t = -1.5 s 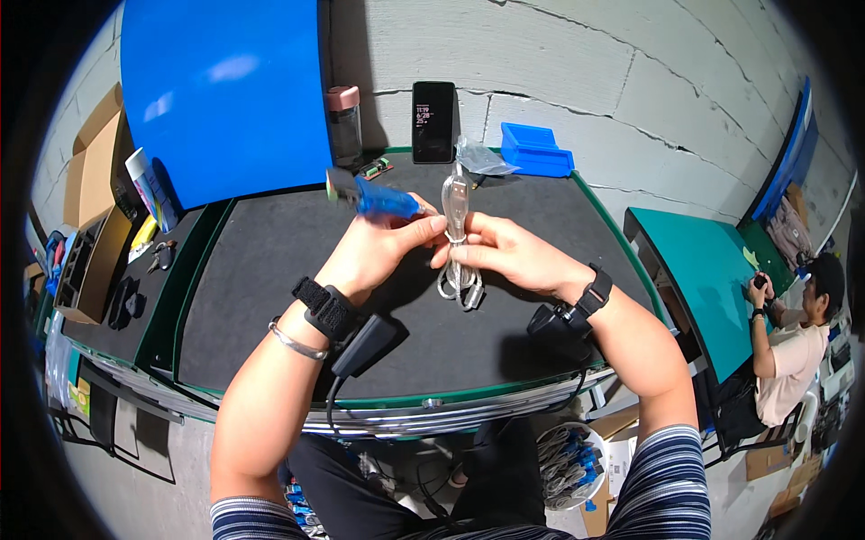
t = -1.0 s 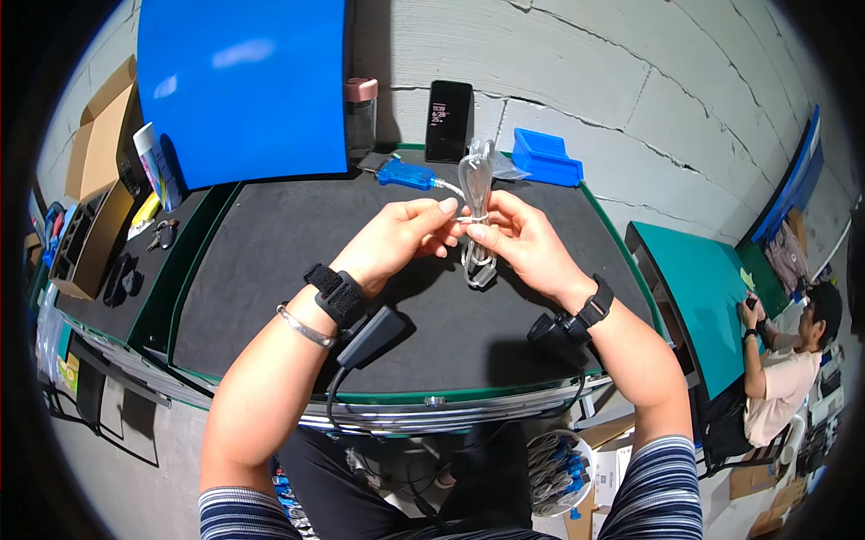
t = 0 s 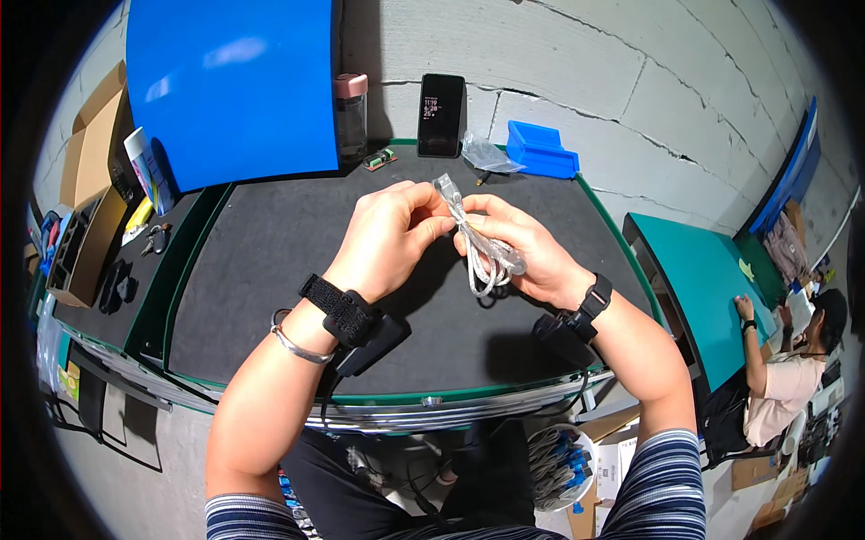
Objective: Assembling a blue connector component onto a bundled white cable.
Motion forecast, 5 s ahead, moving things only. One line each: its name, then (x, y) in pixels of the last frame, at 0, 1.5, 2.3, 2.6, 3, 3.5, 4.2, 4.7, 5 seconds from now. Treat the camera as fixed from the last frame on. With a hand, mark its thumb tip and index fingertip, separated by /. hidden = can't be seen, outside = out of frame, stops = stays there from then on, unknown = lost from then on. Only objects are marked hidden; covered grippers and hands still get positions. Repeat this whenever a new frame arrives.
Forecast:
white cable with blue connector: (473, 239) (463, 215) (463, 227) (462, 236) (464, 224) (464, 221) (458, 229) (465, 222) (483, 209)
white twist tie: (459, 223) (459, 212) (458, 225) (453, 225) (451, 216) (455, 219) (448, 224) (451, 213) (446, 205)
left hand: (449, 218)/(438, 217) (454, 218)/(445, 227) (457, 240)/(444, 250) (442, 220)/(431, 229) (441, 211)/(437, 219) (447, 234)/(436, 241) (433, 228)/(430, 235) (433, 209)/(430, 216) (418, 214)/(415, 222)
right hand: (478, 214)/(462, 213) (468, 216)/(456, 190) (467, 220)/(457, 203) (464, 227)/(445, 225) (471, 213)/(452, 206) (466, 216)/(458, 200) (462, 221)/(450, 209) (463, 225)/(461, 201) (485, 200)/(471, 192)

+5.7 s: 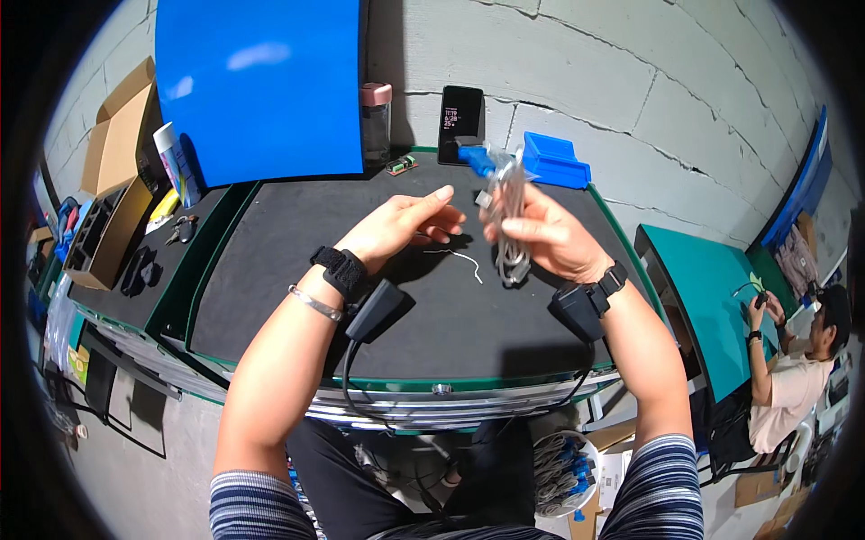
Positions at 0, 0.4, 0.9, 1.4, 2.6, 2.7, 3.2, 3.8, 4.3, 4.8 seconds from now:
white cable with blue connector: (508, 216) (511, 254) (538, 210) (485, 212) (513, 217) (503, 217) (462, 215) (484, 190) (463, 193) (474, 199)
left hand: (448, 195)/(456, 221) (444, 179)/(448, 171) (487, 202)/(492, 198) (305, 120)/(316, 132) (250, 135)/(267, 132) (249, 136)/(268, 131) (258, 132)/(277, 129) (371, 136)/(387, 135) (444, 208)/(454, 200) (432, 189)/(449, 191)
right hand: (511, 222)/(493, 201) (491, 242)/(480, 250) (536, 169)/(523, 164) (539, 171)/(544, 171) (683, 215)/(690, 224) (651, 224)/(659, 231) (516, 184)/(512, 172) (511, 158)/(488, 152) (503, 152)/(483, 160) (494, 158)/(472, 154)

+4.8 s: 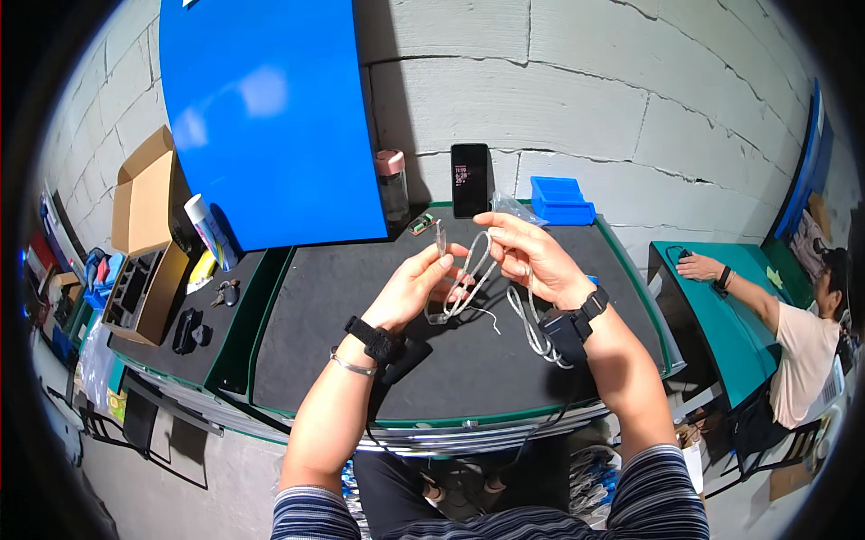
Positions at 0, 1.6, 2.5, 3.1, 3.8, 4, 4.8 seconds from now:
white cable with blue connector: (487, 263) (494, 277) (438, 280) (445, 244) (430, 280) (400, 263) (414, 258)
left hand: (450, 259)/(465, 255) (416, 235)/(424, 245) (404, 225)/(428, 229) (387, 227)/(394, 227) (423, 239)/(435, 247) (371, 217)/(386, 224) (384, 222)/(395, 222)
right hand: (499, 228)/(481, 224) (490, 246)/(479, 223) (466, 259)/(459, 273) (497, 222)/(493, 227) (483, 248)/(473, 236) (457, 315)/(460, 332) (518, 217)/(503, 223)

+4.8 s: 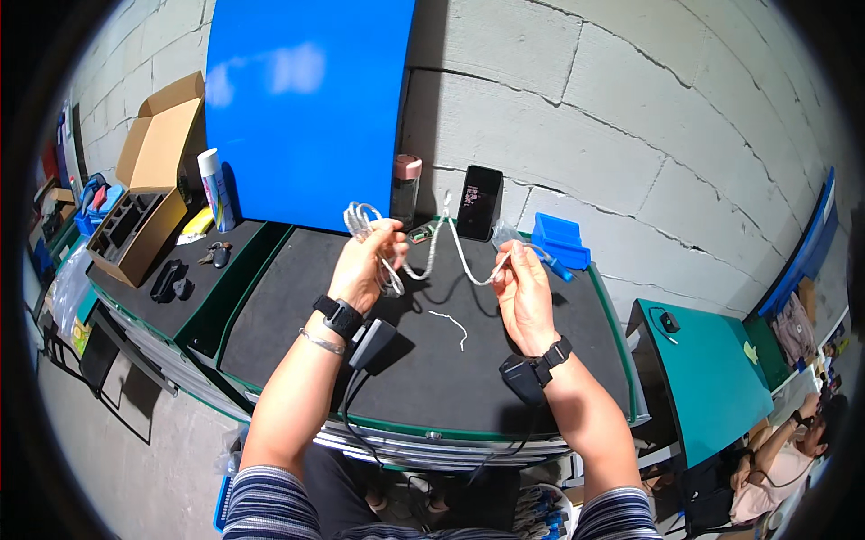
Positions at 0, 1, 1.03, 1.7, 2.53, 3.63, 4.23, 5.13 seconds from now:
white cable with blue connector: (412, 263) (436, 278) (435, 277) (448, 306) (447, 304) (534, 234) (472, 274) (460, 274)
left hand: (392, 222)/(401, 225) (459, 292)/(461, 282) (457, 287)/(459, 278) (469, 320)/(458, 326) (461, 311)/(458, 317) (436, 318)/(440, 308) (436, 276)/(436, 277) (448, 282)/(452, 276)
right hand: (520, 247)/(504, 249) (455, 313)/(455, 299) (457, 311)/(455, 293) (459, 283)/(452, 258) (480, 262)/(479, 301) (520, 234)/(512, 258) (464, 291)/(463, 312) (457, 299)/(453, 293)

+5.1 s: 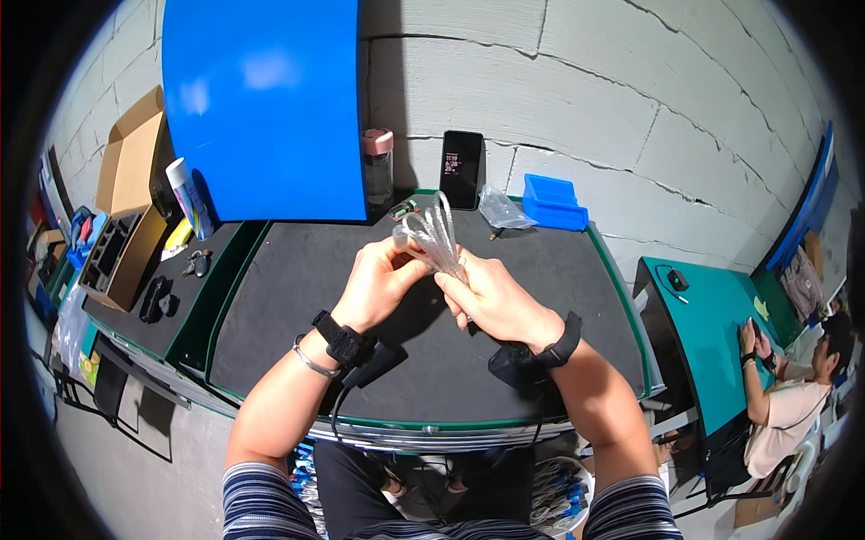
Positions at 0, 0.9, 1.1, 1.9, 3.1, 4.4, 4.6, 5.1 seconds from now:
white cable with blue connector: (442, 250) (436, 257) (440, 260) (439, 261) (452, 261) (459, 257) (457, 263) (451, 269)
white twist tie: hidden hidden hidden (444, 273) (448, 261) (444, 253) (444, 257) (447, 262)
left hand: (430, 260)/(434, 253) (458, 282)/(455, 283) (454, 287)/(448, 285) (446, 281)/(450, 278) (447, 273)/(437, 265) (438, 259)/(440, 242) (438, 264)/(438, 249) (435, 265)/(434, 261)
right hand: (440, 278)/(436, 272) (456, 283)/(460, 268) (446, 287)/(448, 270) (449, 260)/(451, 284) (459, 240)/(437, 264) (469, 237)/(449, 268) (468, 237)/(449, 270) (454, 249)/(439, 280)

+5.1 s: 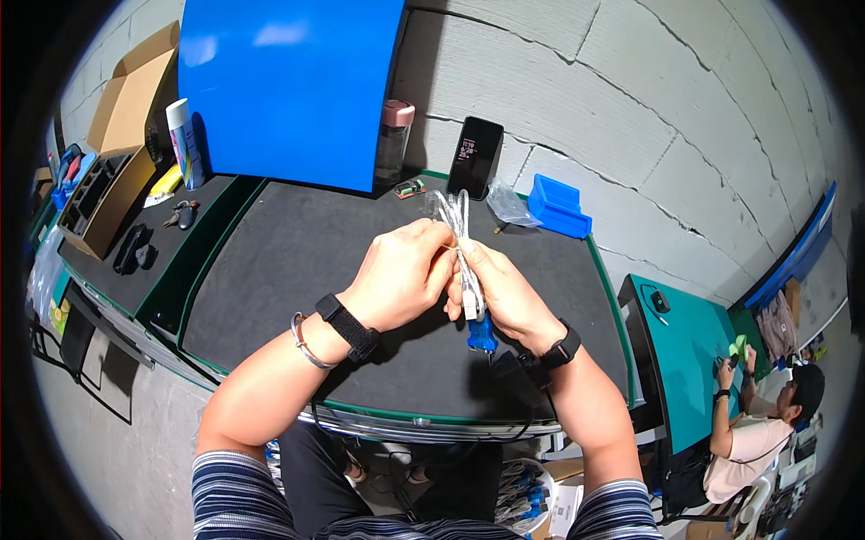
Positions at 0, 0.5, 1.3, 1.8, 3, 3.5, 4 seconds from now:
white cable with blue connector: (464, 256) (466, 253) (465, 263) (463, 243) (456, 243) (453, 241) (464, 267)
white twist tie: (463, 248) (465, 253) (462, 236) (460, 225) (454, 232) (452, 241) (460, 249)
left hand: (450, 250)/(449, 245) (455, 254)/(457, 266) (448, 248)/(449, 263) (450, 233)/(448, 248) (443, 235)/(442, 245) (441, 235)/(437, 255) (446, 255)/(454, 272)
right hand: (471, 236)/(448, 265) (464, 263)/(459, 258) (467, 259)/(457, 224) (496, 217)/(475, 246) (476, 227)/(452, 240) (448, 264)/(455, 264) (470, 259)/(459, 231)

